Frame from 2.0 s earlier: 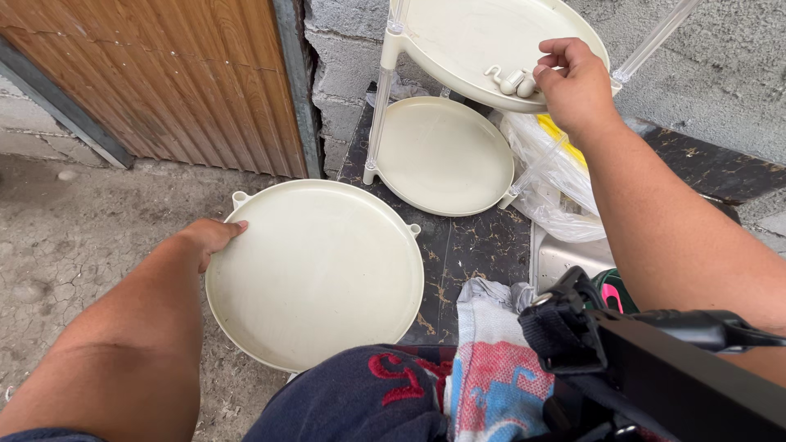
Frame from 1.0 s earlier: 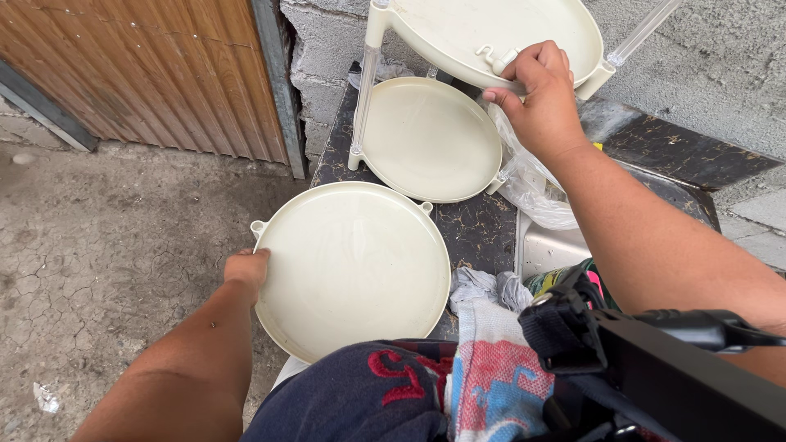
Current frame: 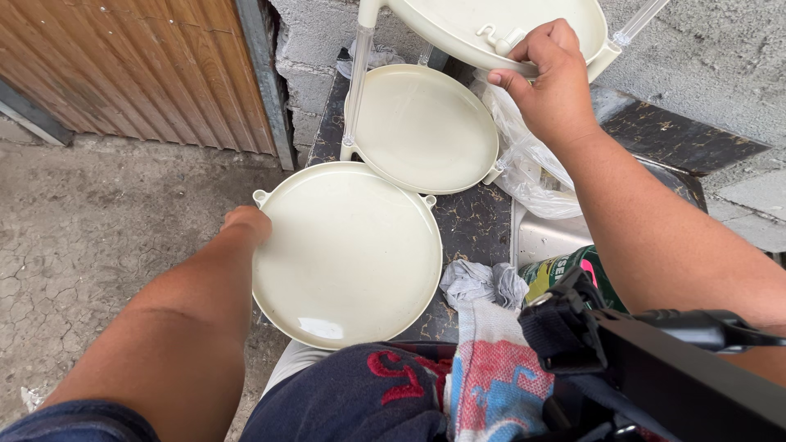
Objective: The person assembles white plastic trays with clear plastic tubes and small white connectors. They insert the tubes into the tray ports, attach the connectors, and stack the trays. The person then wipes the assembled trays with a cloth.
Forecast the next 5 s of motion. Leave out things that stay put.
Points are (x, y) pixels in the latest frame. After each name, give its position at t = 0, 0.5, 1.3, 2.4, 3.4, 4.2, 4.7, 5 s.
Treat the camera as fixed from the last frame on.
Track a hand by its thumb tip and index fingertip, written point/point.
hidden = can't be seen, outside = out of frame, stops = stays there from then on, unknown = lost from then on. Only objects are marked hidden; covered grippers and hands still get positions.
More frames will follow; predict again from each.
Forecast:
round white plastic tray: (346, 255) (350, 253) (400, 254) stops
tiered white tray rack with clear legs: (491, 17) (493, 21) (504, 11) (526, 8) (532, 30) (543, 25) stops
clear plastic tube: (642, 18) (642, 18) (642, 18) (642, 18) outside outside outside outside
left hand: (262, 215)/(256, 214) (276, 197)/(264, 196) (487, 81)/(495, 82) (485, 78)/(488, 80) (455, 76)/(431, 69) (456, 74)/(425, 65) stops
right hand: (492, 82)/(517, 65) (496, 87)/(519, 78) (523, 102)/(526, 81) (671, 16)/outside outside (659, 14)/outside outside/(663, 14) outside/(676, 16)

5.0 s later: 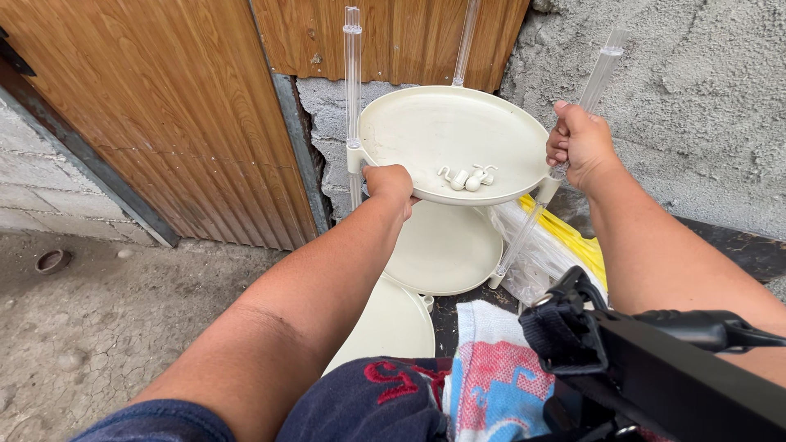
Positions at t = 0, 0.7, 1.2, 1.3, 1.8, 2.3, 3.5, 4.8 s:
bunch of small white hook connectors: (467, 178) (467, 178) (467, 178) (467, 178) (467, 178) (454, 165) (427, 154) (353, 337)
clear plastic tube: (587, 104) (597, 107) (602, 105) (606, 106) (484, 127) (451, 157) (448, 105) (379, 320)
left hand: (395, 175)/(378, 168) (396, 171)/(383, 167) (398, 174)/(375, 168) (399, 174)/(379, 166) (401, 169)/(387, 164) (408, 156)/(411, 161) (375, 206)/(379, 212) (322, 326)/(322, 331)
right hand: (558, 105)/(568, 130) (571, 102)/(568, 125) (575, 113)/(571, 115) (576, 109)/(571, 115) (471, 153)/(475, 137) (445, 184)/(445, 167) (415, 135)/(415, 130) (357, 333)/(367, 315)

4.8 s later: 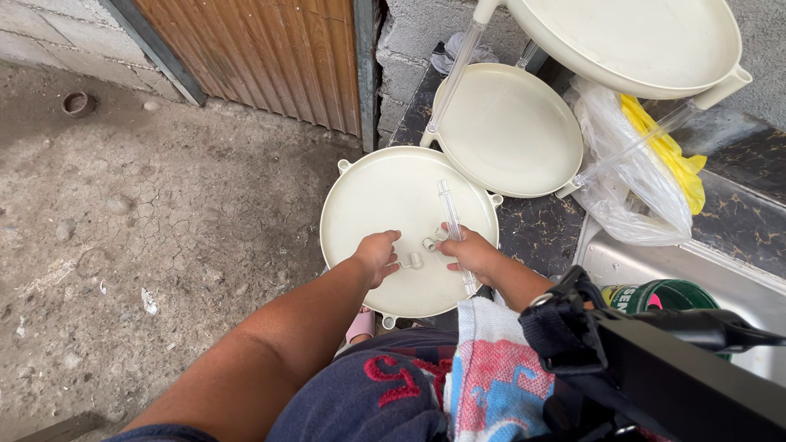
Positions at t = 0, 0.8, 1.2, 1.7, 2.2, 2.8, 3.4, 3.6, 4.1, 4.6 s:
tiered white tray rack with clear legs: (620, 31) (620, 31) (620, 31) (676, 38) (675, 47) (672, 49) (681, 50) (685, 49) (680, 52) (687, 55)
bunch of small white hook connectors: (426, 249) (447, 269) stops
left hand: (397, 234)/(391, 238) (423, 180)/(423, 183) (503, 85)/(471, 59) (613, 45)/(539, 23) (594, 71)/(532, 53) (594, 73)/(533, 51) (608, 75)/(543, 51) (604, 78)/(543, 50) (584, 80)/(536, 54) (588, 82)/(541, 60)
right hand: (436, 247)/(442, 229) (471, 200)/(475, 190) (604, 6)/outside outside outside outside outside outside outside outside

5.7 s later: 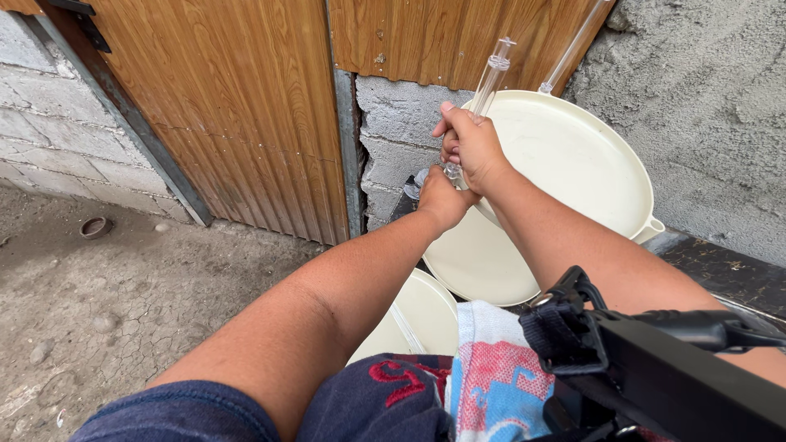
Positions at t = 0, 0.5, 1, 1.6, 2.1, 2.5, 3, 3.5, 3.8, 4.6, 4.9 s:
tiered white tray rack with clear legs: (555, 165) (546, 169) (529, 153) (528, 147) (528, 147) (529, 147) (528, 144) (527, 142) (534, 126) (573, 122) (573, 130)
clear plastic tube: (479, 106) (497, 75) (480, 242) (429, 307) (433, 326) stops
left hand: (483, 196)/(448, 178) (475, 196)/(436, 180) (461, 166)/(444, 165) (410, 204)/(398, 204) (411, 209)/(404, 213) (491, 168)/(482, 180) (494, 175)/(489, 178) (433, 173)/(436, 167) (422, 141)/(437, 142) (499, 142)/(489, 159) (503, 146)/(503, 137)
right hand: (448, 105)/(445, 133) (461, 75)/(458, 102) (456, 268)/(450, 264) (440, 343)/(444, 315) (559, 251)/(565, 244) (611, 207)/(640, 184) (609, 194)/(624, 182) (654, 144)/(610, 144) (657, 118)/(618, 114) (567, 156)/(567, 148) (552, 170)/(551, 172)

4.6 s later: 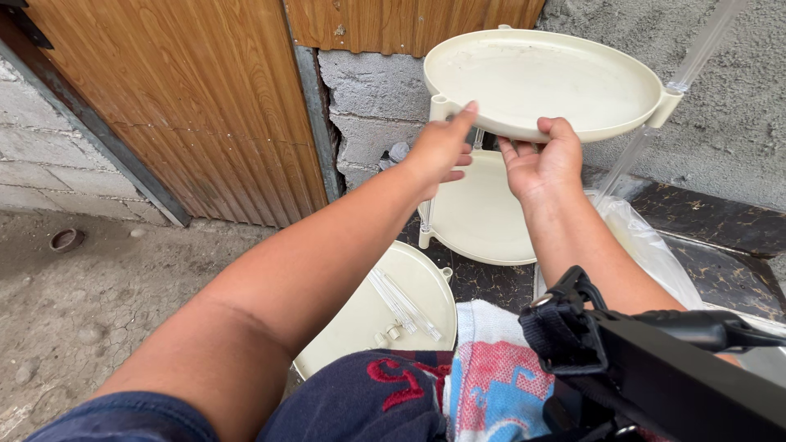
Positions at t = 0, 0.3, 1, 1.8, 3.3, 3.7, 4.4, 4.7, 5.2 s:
tiered white tray rack with clear legs: (543, 83) (544, 93) (514, 117) (508, 118) (515, 122) (518, 124) (513, 121) (511, 118) (503, 130)
clear plastic tube: (707, 43) (707, 43) (707, 43) (599, 98) (593, 120) (595, 120) (580, 114) (581, 111) (539, 134)
left hand: (471, 112)/(463, 133) (475, 117)/(475, 108) (472, 143)/(449, 140) (482, 158)/(476, 160) (480, 169)/(480, 170) (480, 168)/(474, 169) (476, 167)/(479, 164) (475, 162)/(478, 162) (436, 145)/(447, 164)
right hand: (540, 120)/(539, 113) (527, 136)/(526, 138) (508, 153)/(486, 157) (547, 104)/(566, 119) (547, 142)/(559, 158) (527, 145)/(563, 146) (548, 121)/(557, 147) (530, 147)/(557, 136) (512, 150)/(514, 161)

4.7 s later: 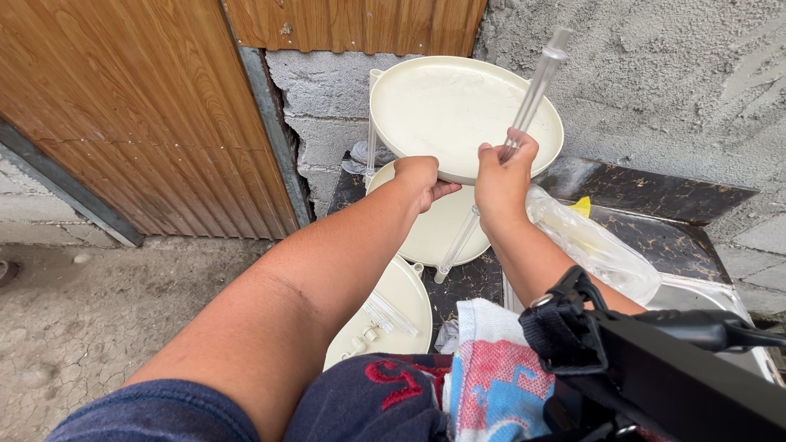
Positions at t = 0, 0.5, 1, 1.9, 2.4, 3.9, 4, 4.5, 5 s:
tiered white tray rack with clear legs: (465, 118) (459, 129) (459, 129) (459, 129) (459, 129) (471, 116) (479, 117) (518, 111) (499, 89)
clear plastic tube: (528, 108) (487, 134) (359, 289) (392, 303) stops
left hand: (435, 163)/(438, 162) (395, 149)/(408, 167) (298, 234)/(310, 250) (396, 215)/(399, 220) (516, 209)/(486, 197) (467, 167)/(483, 175) (461, 164)/(477, 172) (440, 140)/(450, 151) (373, 67)/(372, 84)
right hand: (485, 145)/(510, 133) (467, 150)/(470, 161) (389, 315)/(393, 300) (476, 227)/(486, 213) (479, 201)/(471, 195) (469, 224)/(466, 206) (487, 214)/(479, 200) (600, 138)/(639, 133) (579, 127)/(591, 123)

